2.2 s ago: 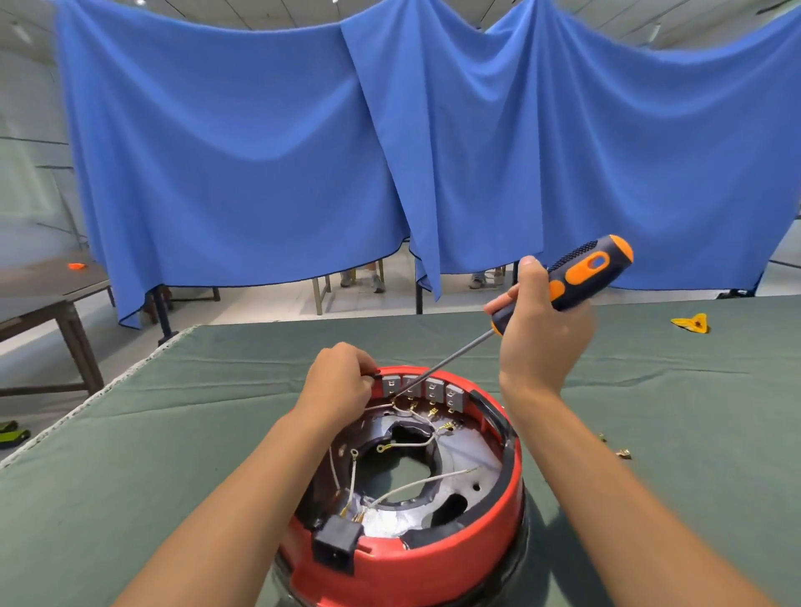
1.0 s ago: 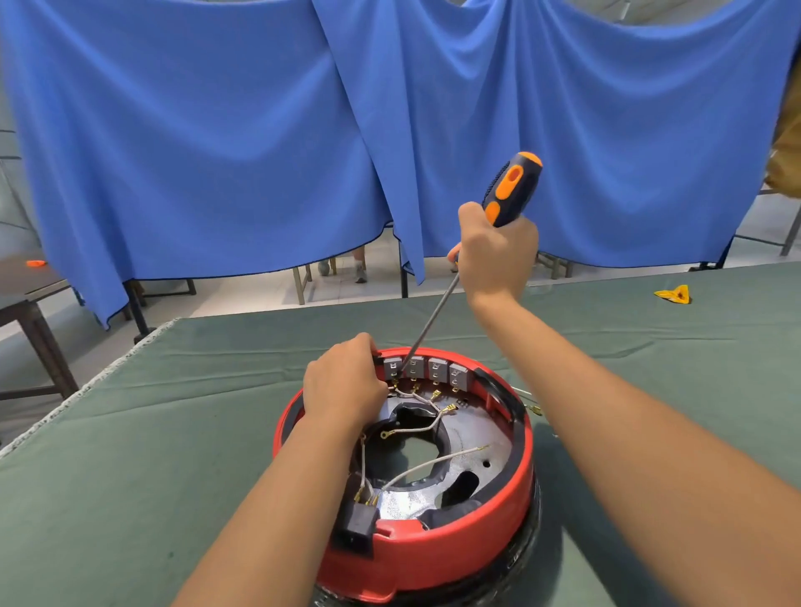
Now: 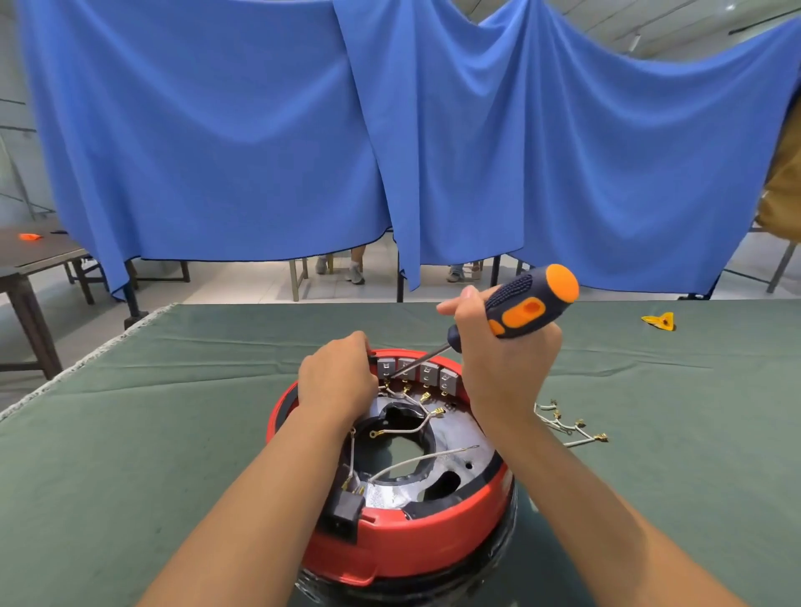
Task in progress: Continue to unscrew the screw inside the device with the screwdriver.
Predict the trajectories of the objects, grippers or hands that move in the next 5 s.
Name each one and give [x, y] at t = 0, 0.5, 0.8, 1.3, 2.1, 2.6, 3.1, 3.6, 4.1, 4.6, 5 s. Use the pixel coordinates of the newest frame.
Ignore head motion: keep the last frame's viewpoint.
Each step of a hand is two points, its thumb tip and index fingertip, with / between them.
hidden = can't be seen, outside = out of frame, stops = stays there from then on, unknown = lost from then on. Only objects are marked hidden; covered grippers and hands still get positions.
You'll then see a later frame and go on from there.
orange and black screwdriver: [488, 323] [480, 253] [510, 272] [507, 295] [486, 264] [547, 297] [502, 307] [526, 286] [514, 290] [530, 272] [489, 276]
round red and black appliance base: [394, 473] [405, 472] [406, 473] [398, 472] [404, 470] [389, 470] [394, 472] [377, 480] [403, 507] [423, 461] [430, 430]
left hand: [357, 364]/[364, 347] [358, 364]/[364, 346] [359, 362]/[365, 345] [359, 364]/[366, 344] [356, 365]/[368, 347] [347, 365]/[364, 352] [306, 390]/[301, 388] [316, 373]/[339, 363] [293, 403]/[263, 423] [340, 358]/[334, 367] [358, 343]/[359, 348]
right hand: [467, 289]/[456, 312] [469, 227]/[477, 250] [501, 243]/[489, 269] [491, 269]/[478, 294] [473, 244]/[476, 260] [554, 254]/[524, 283] [479, 269]/[476, 289] [502, 252]/[497, 276] [490, 262]/[481, 284] [488, 252]/[498, 293] [501, 285]/[449, 280]

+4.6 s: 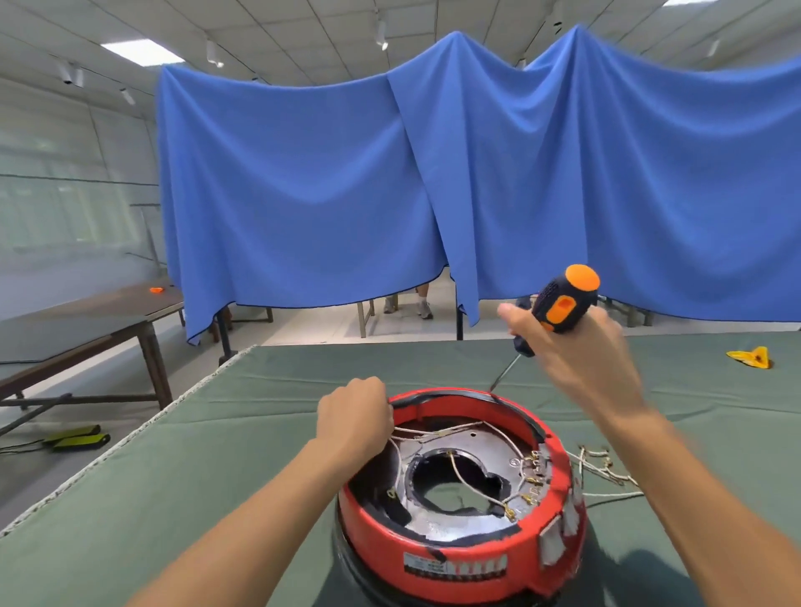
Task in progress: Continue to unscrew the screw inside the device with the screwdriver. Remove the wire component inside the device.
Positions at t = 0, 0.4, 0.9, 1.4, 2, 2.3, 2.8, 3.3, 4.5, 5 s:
orange and black screwdriver: [546, 318] [506, 323] [478, 395] [468, 409] [459, 412] [459, 416] [450, 427] [423, 437] [475, 395] [470, 398]
round red and black appliance base: [461, 503] [470, 470] [469, 472] [438, 445] [434, 445] [433, 446] [434, 443] [423, 446] [455, 471] [458, 473]
white wire with brass terminal: [399, 461] [399, 461] [399, 461] [399, 461] [399, 461] [399, 461] [399, 461] hidden [409, 451] [416, 422]
left hand: [381, 397]/[377, 406] [400, 384]/[401, 388] [377, 421]/[386, 395] [360, 406]/[358, 377] [358, 413]/[376, 391] [359, 412]/[369, 386] [358, 411]/[348, 387] [360, 413]/[357, 394] [421, 417]/[420, 428] [409, 424]/[412, 414]
right hand: [499, 302]/[521, 337] [516, 331]/[470, 327] [468, 405]/[466, 362] [470, 422]/[454, 407] [463, 418]/[445, 404] [460, 420]/[444, 407] [451, 425]/[445, 429] [426, 427]/[443, 443] [469, 397]/[472, 401] [462, 396]/[466, 400]

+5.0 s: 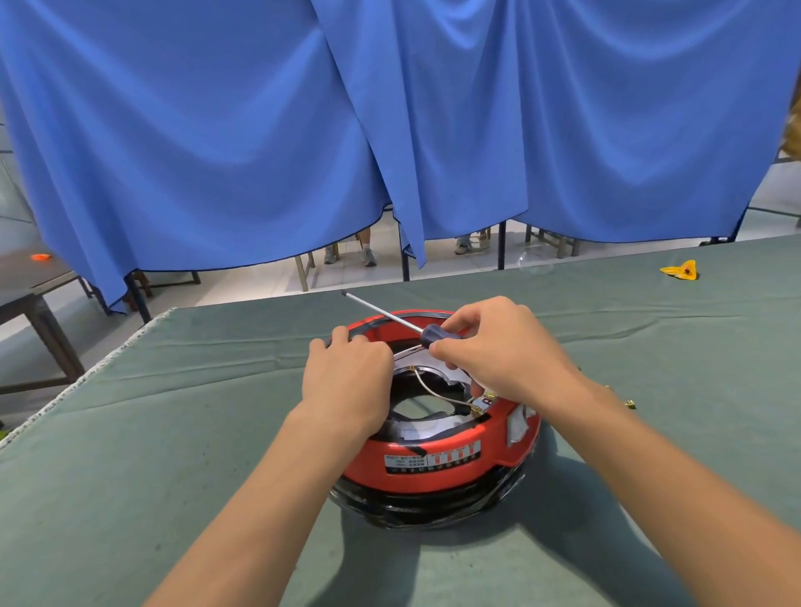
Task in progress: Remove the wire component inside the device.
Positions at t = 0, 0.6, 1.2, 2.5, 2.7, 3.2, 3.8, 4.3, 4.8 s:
orange and black screwdriver: [436, 337] [473, 284] [521, 282] [410, 343] [407, 344] [419, 367] [424, 384] stops
round red and black appliance base: [428, 419] [421, 422] [368, 439] [337, 442] [402, 430] [399, 397] stops
white wire with brass terminal: [394, 368] [421, 327] [492, 312] hidden hidden hidden hidden hidden hidden
left hand: [368, 374]/[370, 363] [407, 301]/[412, 302] [388, 409]/[376, 372] [232, 392]/[236, 396] [302, 371]/[302, 367] [300, 354]/[300, 347] [293, 357]/[299, 348] stops
right hand: [427, 336]/[431, 340] [417, 323]/[458, 310] [491, 323]/[512, 311] [382, 330]/[396, 365] [389, 350]/[392, 349] [408, 374]/[407, 381] [414, 392]/[417, 399] [416, 395]/[421, 405] [414, 394]/[419, 407]

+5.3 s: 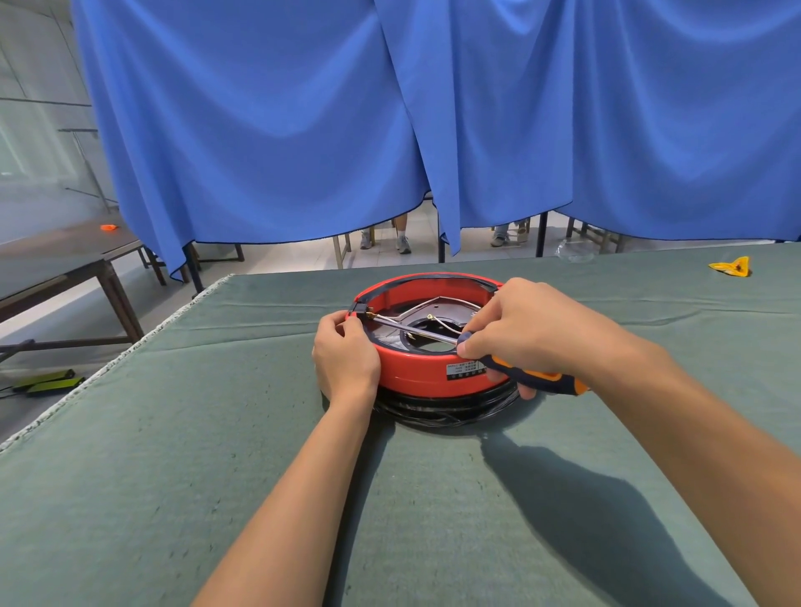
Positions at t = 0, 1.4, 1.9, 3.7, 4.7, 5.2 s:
orange and black screwdriver: [467, 343] [462, 353] [455, 358] [390, 390] [431, 384] [381, 386]
right hand: [459, 345]/[464, 357] [465, 353]/[472, 380] [464, 357]/[478, 385] [378, 359]/[368, 359] [411, 359]/[402, 385] [366, 354]/[348, 343]

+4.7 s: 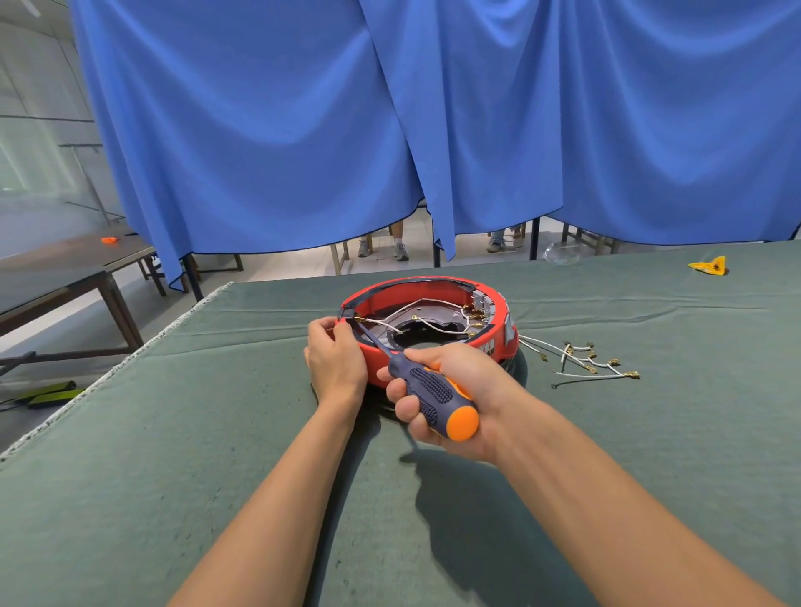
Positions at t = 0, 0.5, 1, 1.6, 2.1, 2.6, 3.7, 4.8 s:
orange and black screwdriver: [413, 375] [367, 378] [376, 375] [390, 371] [356, 374] [369, 379] [398, 365] [415, 367]
right hand: [395, 353]/[386, 376] [354, 349]/[337, 339] [366, 344]/[364, 344] [372, 345]/[361, 355] [341, 340]/[330, 330] [357, 342]/[349, 351] [386, 344]/[374, 356] [398, 345]/[386, 361]

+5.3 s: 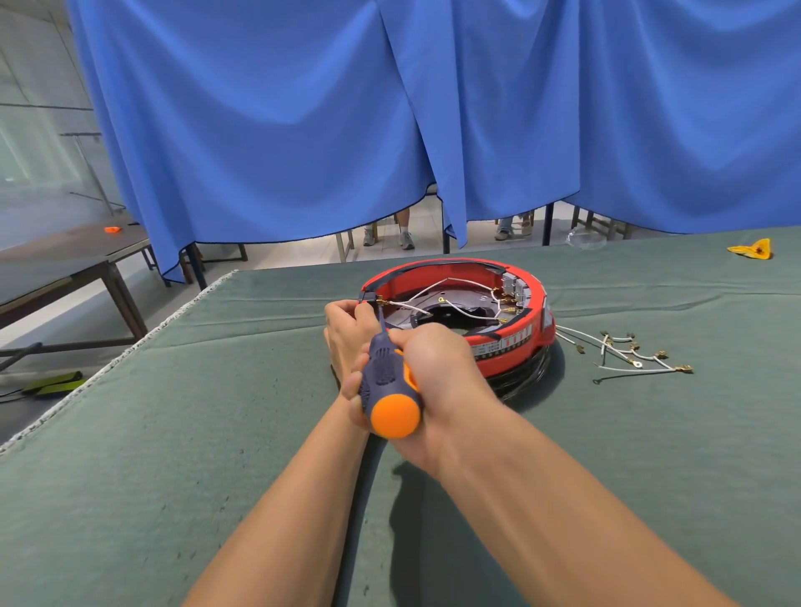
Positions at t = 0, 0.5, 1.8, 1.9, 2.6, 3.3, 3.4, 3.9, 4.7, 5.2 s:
orange and black screwdriver: [425, 366] [400, 370] [413, 369] [400, 371] [393, 381] [519, 308] [533, 303] [546, 304] [519, 365] [518, 355]
round red and black appliance base: [458, 328] [459, 326] [460, 323] [461, 323] [459, 328] [508, 384] [513, 388] [392, 438] [387, 396] [383, 389]
left hand: [363, 304]/[366, 312] [362, 306]/[363, 310] [360, 304]/[362, 308] [360, 303]/[362, 306] [359, 305]/[361, 308] [406, 307]/[418, 302] [421, 321]/[409, 320] [361, 317]/[352, 296] [392, 310]/[393, 279] [393, 315]/[392, 276]

